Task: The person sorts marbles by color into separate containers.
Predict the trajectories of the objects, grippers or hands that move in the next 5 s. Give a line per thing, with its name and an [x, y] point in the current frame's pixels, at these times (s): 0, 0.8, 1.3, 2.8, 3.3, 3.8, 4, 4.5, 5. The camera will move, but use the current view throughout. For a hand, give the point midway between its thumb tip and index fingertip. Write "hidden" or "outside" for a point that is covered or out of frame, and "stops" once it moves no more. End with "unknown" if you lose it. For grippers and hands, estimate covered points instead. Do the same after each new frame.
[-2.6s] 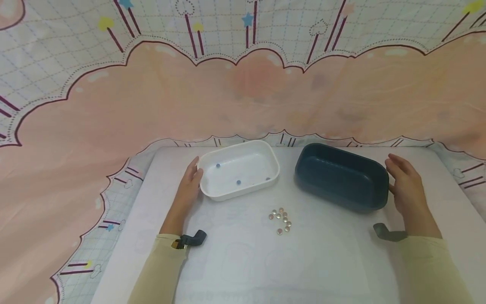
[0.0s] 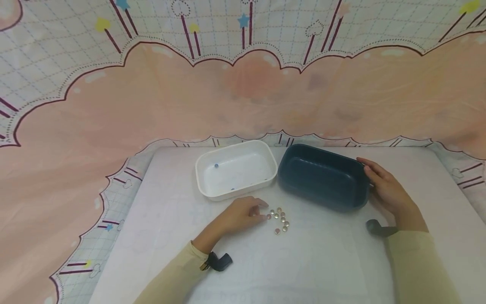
amber glass marble: [269, 217] [269, 217] [269, 216] [269, 216] [275, 208] [286, 187] [289, 182] [297, 175] [299, 169]
left hand: [262, 211] [262, 214] [263, 215] [264, 216] [270, 206] [282, 187] [285, 182] [293, 176] [295, 170]

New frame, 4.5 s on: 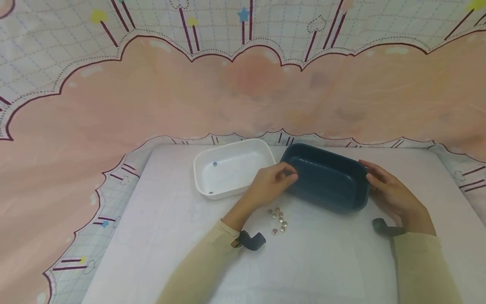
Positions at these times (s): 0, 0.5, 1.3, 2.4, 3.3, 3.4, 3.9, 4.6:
left hand: [292, 176] [294, 171] [291, 165] [282, 178] [267, 210] stops

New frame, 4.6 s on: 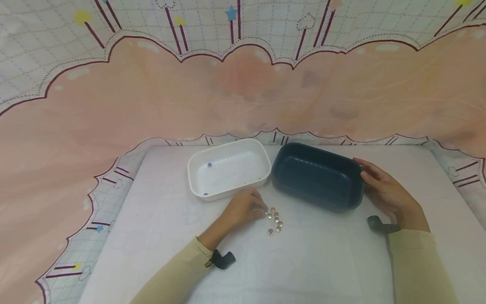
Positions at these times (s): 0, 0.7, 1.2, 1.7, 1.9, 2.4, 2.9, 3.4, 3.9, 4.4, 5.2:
amber glass marble: [267, 212] [268, 211] [270, 208] [271, 201] [273, 196] [278, 186] [281, 173] [288, 168] hidden hidden hidden
left hand: [261, 211] [261, 211] [263, 207] [266, 198] [267, 194] [273, 186] [276, 174] [282, 168] stops

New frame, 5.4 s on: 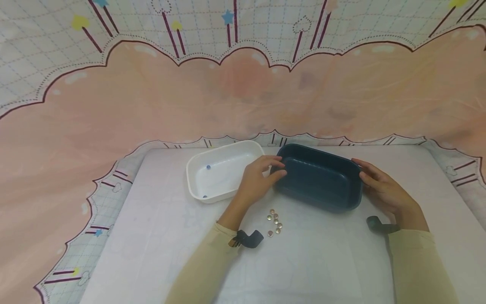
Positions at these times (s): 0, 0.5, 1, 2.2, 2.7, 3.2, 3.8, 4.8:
left hand: [280, 169] [275, 184] [271, 202] [266, 212] [267, 214] [267, 216] [266, 214] [261, 217]

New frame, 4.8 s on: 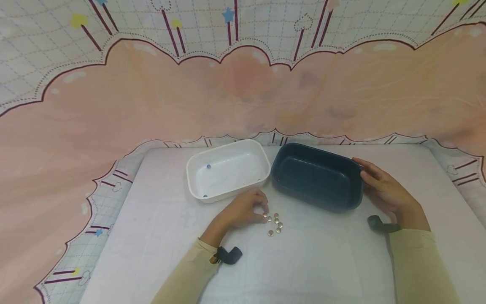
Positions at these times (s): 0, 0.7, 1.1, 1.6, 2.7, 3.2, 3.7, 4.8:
amber glass marble: [265, 215] [267, 215] [267, 213] [273, 203] [292, 179] [294, 173] [293, 167] hidden
left hand: [261, 217] [262, 215] [264, 213] [269, 200] [286, 180] [288, 173] [288, 168] [288, 165]

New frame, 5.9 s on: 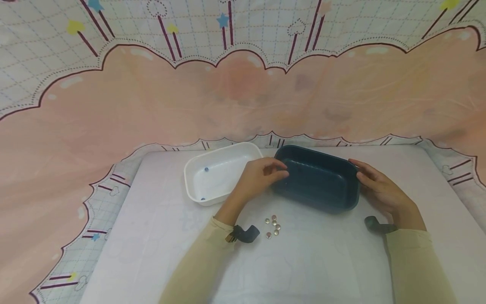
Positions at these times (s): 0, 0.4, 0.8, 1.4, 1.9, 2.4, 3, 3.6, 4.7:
left hand: [282, 171] [279, 175] [275, 183] [273, 197] [266, 211] [264, 217] stops

